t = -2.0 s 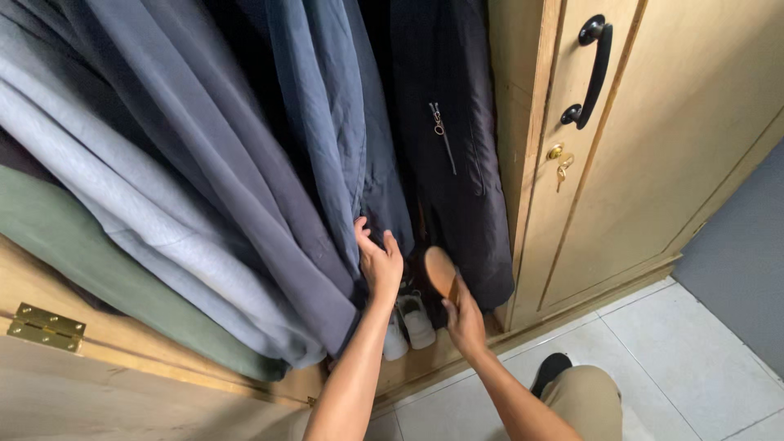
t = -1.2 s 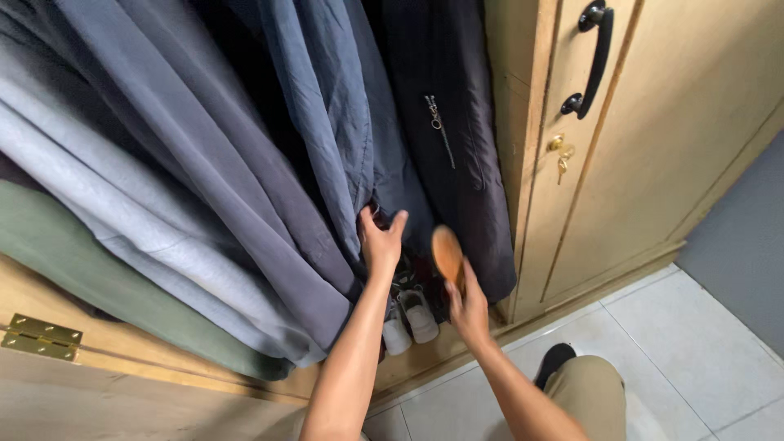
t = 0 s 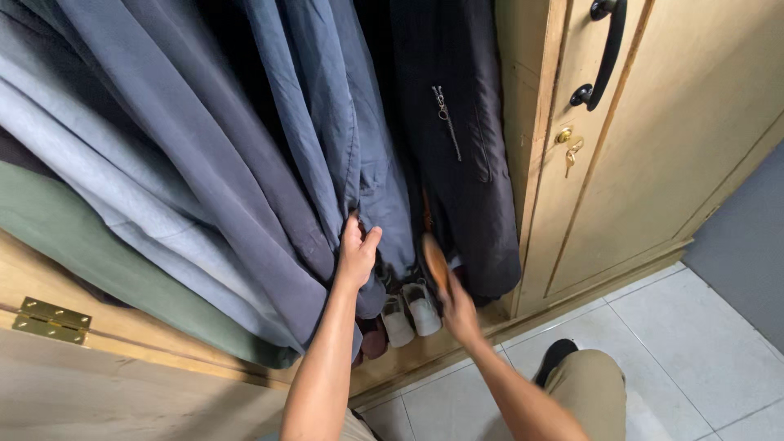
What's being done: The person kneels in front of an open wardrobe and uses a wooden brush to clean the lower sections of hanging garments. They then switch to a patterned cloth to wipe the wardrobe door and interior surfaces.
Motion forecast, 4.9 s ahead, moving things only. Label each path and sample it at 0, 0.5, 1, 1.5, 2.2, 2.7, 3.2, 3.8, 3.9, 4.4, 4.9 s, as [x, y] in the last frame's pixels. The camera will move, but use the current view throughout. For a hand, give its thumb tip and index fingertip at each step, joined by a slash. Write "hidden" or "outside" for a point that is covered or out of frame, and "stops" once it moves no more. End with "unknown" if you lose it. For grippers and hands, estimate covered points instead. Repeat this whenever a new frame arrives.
wooden brush: [436, 268] [421, 219] [418, 212] [448, 194] [442, 160] [446, 222] [456, 270] [459, 281] [452, 267] [454, 314] [462, 268]
blue jacket: [341, 129] [333, 136] [332, 135] [331, 134] [333, 136] [336, 141] [331, 138] [320, 141] [320, 142] [319, 149] [334, 140]
left hand: [378, 228]/[372, 203] [374, 230]/[365, 202] [374, 226]/[364, 204] [370, 220]/[345, 204] [382, 231]/[383, 205] [395, 236]/[370, 206] [403, 223]/[379, 195] [387, 224]/[384, 199] [386, 225]/[385, 201] [390, 225]/[387, 201] [417, 232]/[412, 201]
right hand: [440, 287]/[449, 264] [428, 249]/[434, 228] [426, 244]/[436, 217] [474, 231]/[466, 192] [474, 207]/[461, 165] [472, 252]/[459, 215] [469, 283]/[459, 246] [480, 299]/[462, 267] [473, 292]/[462, 260] [477, 332]/[457, 293] [491, 302]/[471, 260]

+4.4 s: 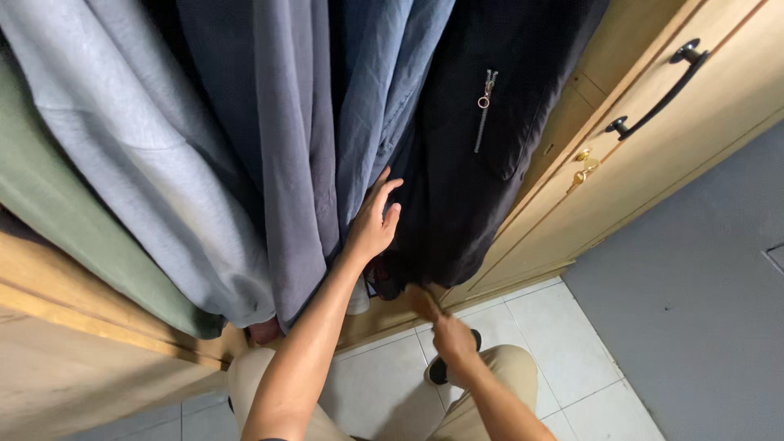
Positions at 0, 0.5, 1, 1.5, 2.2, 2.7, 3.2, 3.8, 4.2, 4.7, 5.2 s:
wooden brush: [425, 305] [448, 261] [471, 252] [533, 161] [516, 212] [455, 308] [495, 279] [505, 136] [410, 310] [479, 206] [439, 282]
blue jacket: [382, 108] [396, 103] [411, 87] stops
dark jacket with sleeve zipper: [490, 125] [490, 125] [490, 125] [490, 125] [490, 125] [490, 125] [493, 116] [466, 132] [461, 141] [452, 149] [450, 151]
left hand: [396, 206]/[399, 181] [418, 219]/[420, 187] [430, 221]/[424, 184] [459, 185]/[453, 150] [488, 169]/[480, 133] [531, 165]/[498, 112] [504, 161]/[497, 150] [439, 172]/[435, 165] [436, 207]/[418, 178] [419, 219]/[423, 202] [415, 219]/[418, 209]
right hand: [445, 324]/[431, 285] [469, 297]/[460, 255] [478, 285]/[485, 261] [531, 208]/[568, 180] [507, 250]/[538, 228] [451, 335]/[470, 316] [481, 301]/[508, 282] [492, 188]/[527, 153] [412, 339]/[423, 311] [463, 242]/[487, 216] [437, 307]/[450, 286]

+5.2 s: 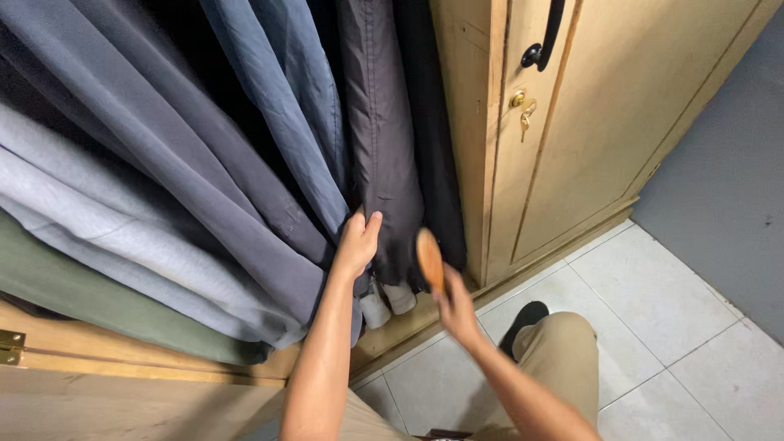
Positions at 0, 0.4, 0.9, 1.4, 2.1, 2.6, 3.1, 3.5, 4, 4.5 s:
wooden brush: [431, 265] [427, 246] [418, 169] [410, 300] [431, 284] [426, 163] [407, 286] [424, 136] [432, 214] [441, 225]
dark jacket with sleeve zipper: [392, 137] [391, 137] [386, 132] [406, 134] [384, 121] [382, 127] [379, 123] [371, 120] stops
left hand: [378, 213]/[383, 202] [379, 218]/[386, 203] [380, 233]/[384, 215] [397, 215]/[381, 204] [366, 218]/[361, 202] [362, 215]/[349, 194] [407, 177]/[411, 159] [382, 181]/[382, 163] [377, 181]/[379, 167] [376, 195]/[376, 180]
right hand: [435, 289]/[444, 265] [429, 271]/[434, 250] [426, 204]/[436, 175] [427, 319]/[428, 296] [432, 302]/[440, 284] [425, 200]/[436, 175] [411, 309]/[418, 290] [423, 178]/[440, 150] [437, 239]/[448, 219] [446, 246]/[460, 226]

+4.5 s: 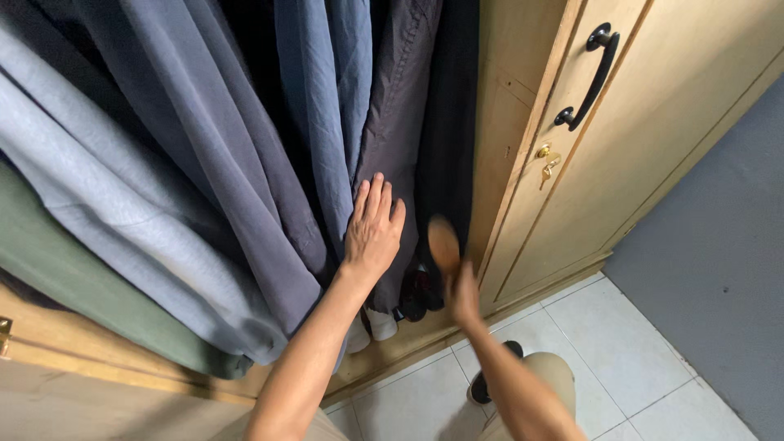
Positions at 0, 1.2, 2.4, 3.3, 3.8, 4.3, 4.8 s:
wooden brush: [445, 251] [439, 219] [451, 236] [445, 212] [429, 233] [454, 155] [444, 193]
dark jacket with sleeve zipper: [402, 145] [397, 145] [387, 145] [400, 141] [419, 138] [417, 137] [428, 134]
left hand: [395, 216]/[397, 202] [389, 237]/[388, 219] [379, 235]/[380, 219] [419, 235]/[408, 222] [440, 261]/[421, 262] [456, 189]/[449, 202] [442, 221]/[444, 231]
right hand: [448, 273]/[464, 255] [442, 250]/[454, 234] [448, 266]/[459, 257] [446, 241]/[451, 237] [422, 272]/[427, 258] [432, 315]/[440, 293] [460, 265]/[466, 248]

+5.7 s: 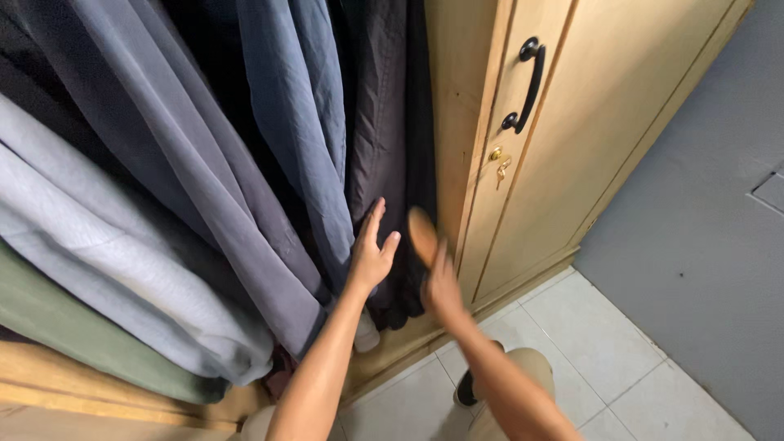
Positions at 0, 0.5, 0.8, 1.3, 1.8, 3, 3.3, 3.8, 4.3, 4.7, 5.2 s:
wooden brush: [425, 241] [430, 211] [428, 311] [427, 274] [429, 184] [433, 250] [445, 233] [702, 164] outside hidden hidden
left hand: [396, 232]/[382, 199] [378, 235]/[371, 202] [371, 238]/[374, 217] [373, 237]/[369, 221] [376, 245]/[378, 236] [382, 252]/[372, 255] [423, 278]/[417, 273] [574, 236]/[571, 236] outside outside unknown
right hand: [430, 276]/[447, 241] [438, 245]/[454, 219] [445, 337]/[444, 304] [436, 302]/[440, 285] [433, 224]/[441, 208] [431, 292]/[435, 278] [440, 282]/[449, 261] [610, 254]/[628, 243] outside outside unknown

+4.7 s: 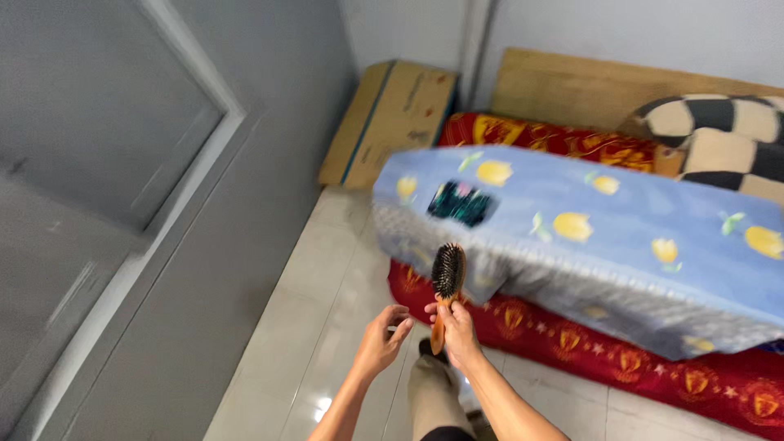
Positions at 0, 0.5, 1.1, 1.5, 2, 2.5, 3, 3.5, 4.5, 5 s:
wooden brush: [446, 282] [534, 178] [535, 168] [509, 180] [444, 222] [444, 222] hidden hidden hidden hidden
dark patterned cloth: [461, 203] [510, 159] [517, 170] [482, 180] [342, 226] outside outside outside outside outside
left hand: [408, 321]/[405, 311] [493, 185]/[500, 158] [489, 187]/[495, 160] [457, 205]/[456, 194] [348, 254]/[345, 235] [228, 372]/[215, 346] outside outside outside outside
right hand: [442, 304]/[434, 299] [521, 203]/[517, 202] [523, 188]/[522, 187] [498, 198]/[497, 198] [389, 234]/[389, 227] [255, 318]/[246, 336] outside outside outside outside

